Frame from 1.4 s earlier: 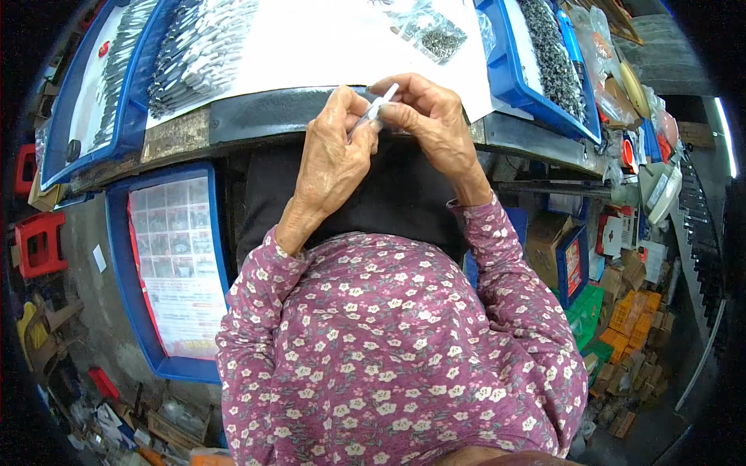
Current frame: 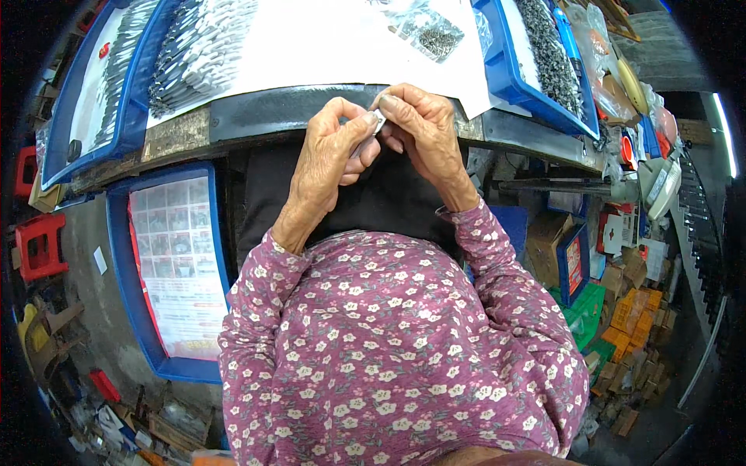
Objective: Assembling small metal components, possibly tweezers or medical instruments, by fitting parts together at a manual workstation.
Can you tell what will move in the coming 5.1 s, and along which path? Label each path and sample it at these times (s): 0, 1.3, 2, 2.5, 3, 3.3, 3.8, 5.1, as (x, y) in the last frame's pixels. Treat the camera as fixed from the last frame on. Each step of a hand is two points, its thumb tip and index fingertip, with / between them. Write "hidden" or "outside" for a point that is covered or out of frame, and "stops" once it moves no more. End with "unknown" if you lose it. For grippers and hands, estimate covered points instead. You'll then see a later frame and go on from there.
assembled metal compass with white head: (372, 128) (360, 127) (327, 122) outside outside outside hidden hidden
left hand: (373, 113)/(368, 127) (363, 126)/(357, 128) (310, 110)/(315, 83) (304, 91)/(310, 64) (311, 98)/(320, 72) (312, 95)/(320, 74) (133, 89)/(136, 76) (107, 115)/(114, 99)
right hand: (389, 100)/(375, 108) (379, 125)/(365, 111) (344, 102)/(329, 86) outside outside outside outside (501, 39)/(500, 36)

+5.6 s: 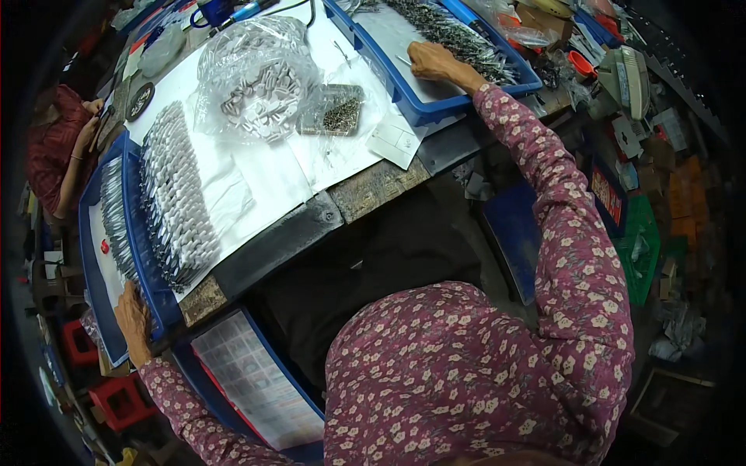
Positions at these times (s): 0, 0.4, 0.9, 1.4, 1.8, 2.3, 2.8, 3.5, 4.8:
plain pointed metal compass leg: hidden hidden (273, 247) (282, 269) (315, 276) (325, 287) (329, 284) (328, 286) (321, 251)
metal compass leg with clamp screw: (404, 62) (426, 64) (314, 159) (322, 268) (320, 258) (331, 281) (333, 282) (333, 283) (325, 251)
left hand: (134, 299)/(129, 282) (101, 310)/(95, 301) (248, 276)/(253, 257) (298, 271)/(281, 251) (298, 262)/(296, 256) (303, 259)/(300, 261) (304, 252)/(301, 257) (315, 258)/(312, 262) (329, 245)/(321, 245)
right hand: (413, 65)/(416, 59) (414, 47)/(423, 49) (319, 170)/(326, 166) (320, 276)/(320, 269) (322, 269)/(319, 256) (319, 274)/(297, 238) (317, 274)/(298, 239) (313, 246)/(301, 245) (296, 131)/(295, 127)

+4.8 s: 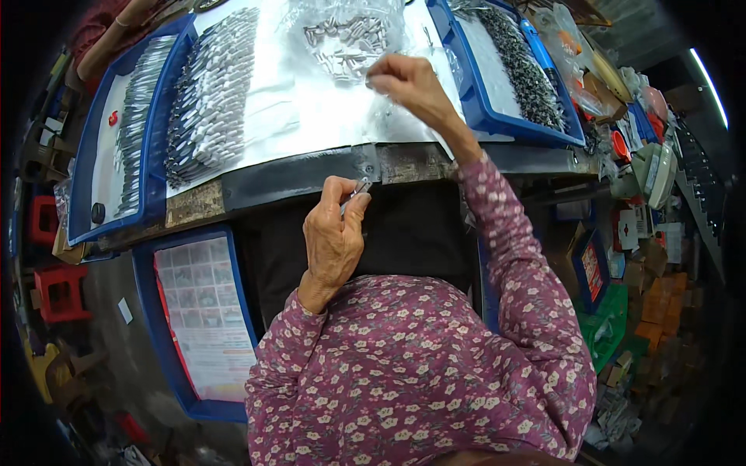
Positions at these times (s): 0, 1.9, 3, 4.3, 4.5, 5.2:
plain pointed metal compass leg: (352, 197) (338, 203) (334, 207) (341, 206) (340, 206) (340, 221)
metal compass leg with clamp screw: (357, 198) (343, 204) (339, 208) (345, 207) (344, 208) (343, 222)
white plastic compass head: hidden hidden hidden (367, 188) (366, 189) (356, 208)
left hand: (363, 194)/(354, 191) (346, 205)/(338, 204) (342, 208)/(336, 206) (347, 209)/(341, 207) (346, 208)/(341, 208) (347, 221)/(341, 219)
right hand: (374, 80)/(371, 77) (354, 65)/(349, 59) (368, 76)/(363, 59) (374, 187)/(366, 180) (373, 187)/(365, 181) (363, 204)/(357, 199)

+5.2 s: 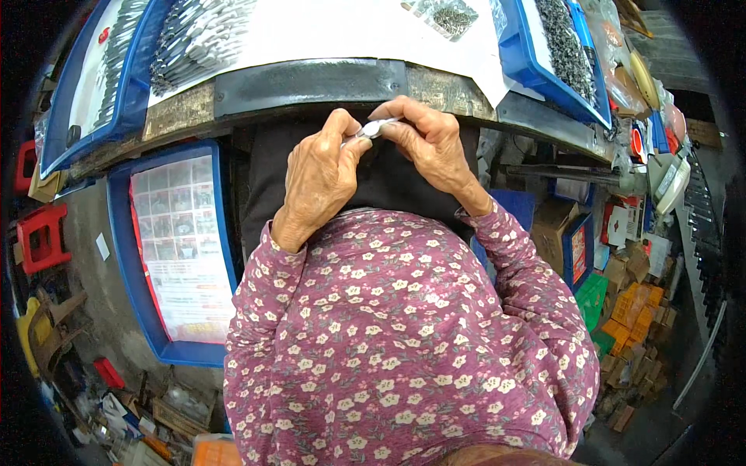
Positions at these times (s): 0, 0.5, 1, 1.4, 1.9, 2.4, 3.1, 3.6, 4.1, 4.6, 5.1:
plain pointed metal compass leg: (351, 140) (352, 169) hidden hidden hidden hidden hidden hidden hidden (344, 159) (343, 131)
metal compass leg with clamp screw: (354, 142) (354, 172) hidden hidden hidden hidden hidden hidden hidden (346, 163) (345, 135)
white plastic compass head: (373, 128) (375, 166) (378, 220) (385, 237) (385, 235) (385, 233) (386, 228) (385, 229) (382, 200) (372, 148) (376, 115)
left hand: (360, 141)/(353, 138) (357, 174)/(350, 166) (371, 230)/(360, 219) (380, 244)/(373, 232) (384, 243)/(377, 230) (372, 241)/(371, 228) (381, 235)/(373, 227) (377, 236)/(371, 228) (375, 209)/(367, 202) (364, 158)/(358, 154) (370, 124)/(363, 123)
right hand: (382, 124)/(375, 117) (384, 169)/(377, 154) (387, 229)/(386, 213) (392, 244)/(387, 230) (392, 242)/(390, 232) (391, 240)/(384, 225) (391, 236)/(386, 220) (390, 238)/(385, 221) (403, 195)/(398, 190) (460, 32)/(455, 28) (445, 25)/(446, 24)

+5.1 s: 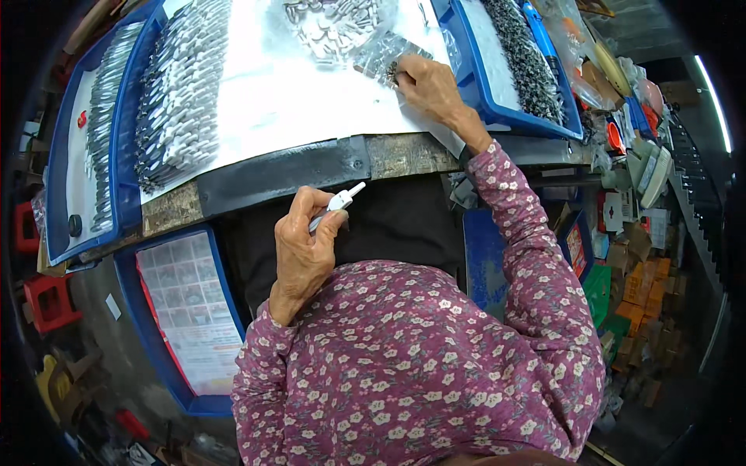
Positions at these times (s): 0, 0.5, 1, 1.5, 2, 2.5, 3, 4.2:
plain pointed metal compass leg: (316, 220) (338, 198) hidden hidden hidden hidden hidden hidden
metal compass leg with clamp screw: (318, 224) (340, 202) hidden hidden hidden hidden hidden hidden
white plastic compass head: (343, 199) (366, 177) (369, 147) (363, 106) (370, 112) (383, 115) (378, 119) (377, 119)
left hand: (339, 210)/(332, 209) (365, 191)/(355, 190) (366, 164)/(361, 161) (366, 115)/(356, 114) (373, 120)/(362, 119) (386, 128)/(376, 126) (381, 127)/(370, 126) (380, 130)/(369, 127)
right hand: (400, 74)/(402, 73) (409, 74)/(408, 79) (411, 71)/(406, 75) (403, 81)/(398, 79) (385, 106)/(383, 93) (391, 113)/(396, 94) (412, 83)/(411, 79) (404, 74)/(407, 77)

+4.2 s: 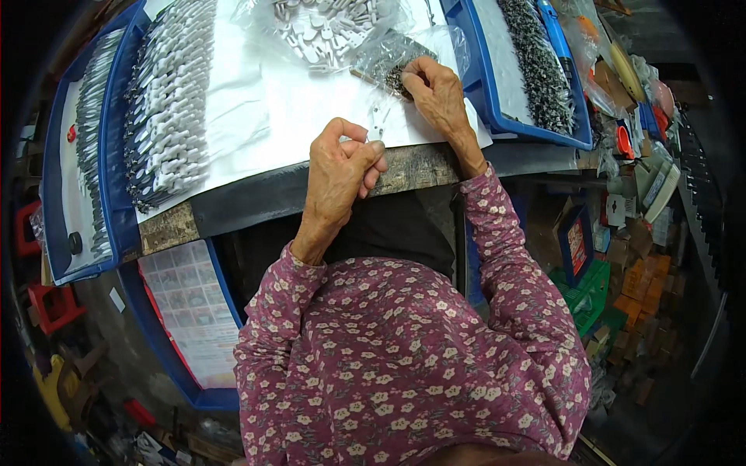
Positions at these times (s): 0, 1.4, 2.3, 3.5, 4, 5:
white plastic compass head: (375, 132) (374, 138) (379, 144) (382, 146) (376, 155) (386, 166)
left hand: (379, 144)/(367, 139) (380, 152)/(368, 148) (375, 154)/(366, 151) (381, 164)/(371, 158) (375, 159)/(370, 166) (377, 162)/(373, 172)
right hand: (406, 75)/(410, 77) (389, 139)/(380, 124) (397, 141)/(385, 118) (388, 141)/(377, 126) (384, 138)/(370, 141) (393, 143)/(381, 153)

